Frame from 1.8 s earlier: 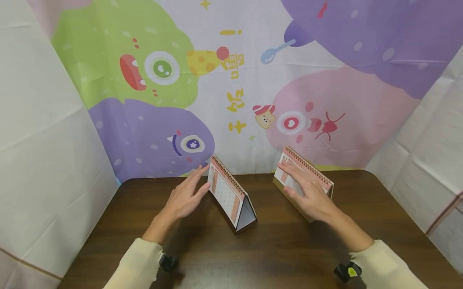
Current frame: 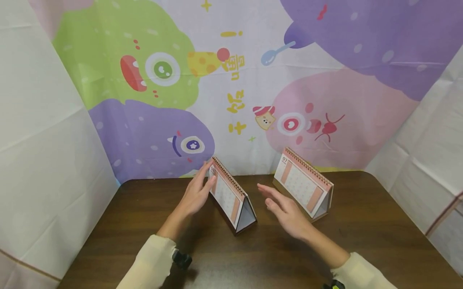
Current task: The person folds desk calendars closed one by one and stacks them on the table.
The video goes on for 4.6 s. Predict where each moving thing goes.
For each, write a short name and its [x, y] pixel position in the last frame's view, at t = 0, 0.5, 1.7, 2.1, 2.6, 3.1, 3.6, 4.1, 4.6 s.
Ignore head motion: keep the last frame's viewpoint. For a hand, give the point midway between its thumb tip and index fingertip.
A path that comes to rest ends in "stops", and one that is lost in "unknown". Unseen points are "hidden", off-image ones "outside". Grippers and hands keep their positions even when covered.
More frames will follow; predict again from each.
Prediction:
right hand: [258, 189] [257, 199] [255, 206] stops

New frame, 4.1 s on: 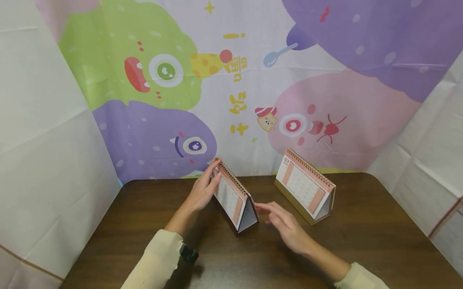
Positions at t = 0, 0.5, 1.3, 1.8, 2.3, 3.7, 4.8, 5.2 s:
right hand: [258, 206] [259, 206] [258, 206] [260, 205] [260, 205] [263, 195] [260, 188] [258, 187]

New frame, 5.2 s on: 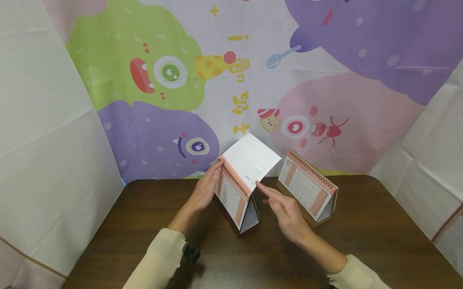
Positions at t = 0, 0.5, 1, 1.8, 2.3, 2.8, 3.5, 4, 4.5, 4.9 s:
spiral-bound desk calendar with dark base: [237, 191] [236, 190] [236, 190] [234, 192] [233, 192] [231, 193] [227, 193] [227, 195] [229, 196] [232, 196]
left hand: [220, 164] [219, 164] [219, 164] [202, 142] [200, 142] [191, 150] [184, 162] [183, 166] [190, 173] [201, 175]
right hand: [260, 188] [255, 190] [252, 192] [250, 195] [249, 196] [245, 200] [243, 206] stops

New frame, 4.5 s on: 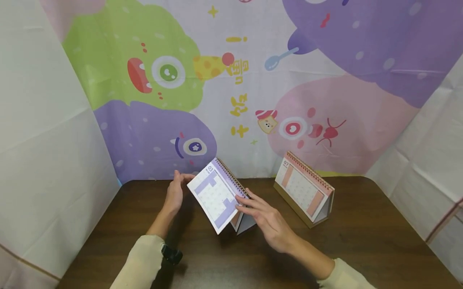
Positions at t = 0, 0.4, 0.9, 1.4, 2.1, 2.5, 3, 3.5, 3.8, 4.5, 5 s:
left hand: [187, 173] [199, 176] [202, 176] [205, 174] [206, 169] [208, 165] [214, 163] stops
right hand: [241, 206] [242, 207] [242, 206] [246, 203] [259, 203] [261, 206] [259, 209] [258, 207] [258, 205] stops

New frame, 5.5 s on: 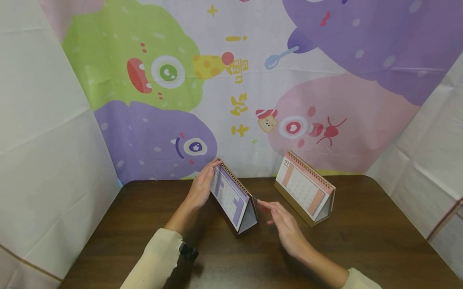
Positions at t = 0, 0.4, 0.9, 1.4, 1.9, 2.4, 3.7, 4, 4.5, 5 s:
left hand: [216, 164] [215, 164] [215, 164] [215, 164] [214, 164] [214, 165] [208, 160] [199, 153] [194, 149] [194, 152]
right hand: [261, 201] [261, 199] [260, 197] [260, 195] [261, 191] [257, 190] [245, 198] stops

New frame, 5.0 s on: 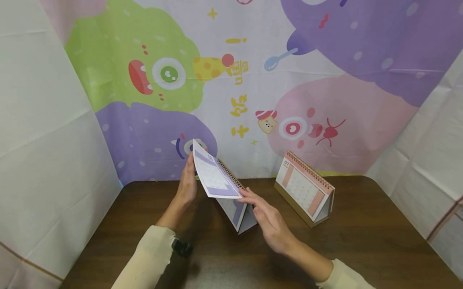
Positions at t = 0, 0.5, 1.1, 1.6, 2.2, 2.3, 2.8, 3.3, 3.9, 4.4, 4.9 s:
left hand: [195, 153] [190, 156] [185, 161] [183, 161] [192, 171] [193, 172] [197, 172] [202, 171] [205, 167] [208, 165] [212, 165]
right hand: [244, 201] [244, 203] [243, 207] [242, 208] [243, 208] [243, 208] [243, 210] [246, 203] [256, 202] [261, 204] [259, 209]

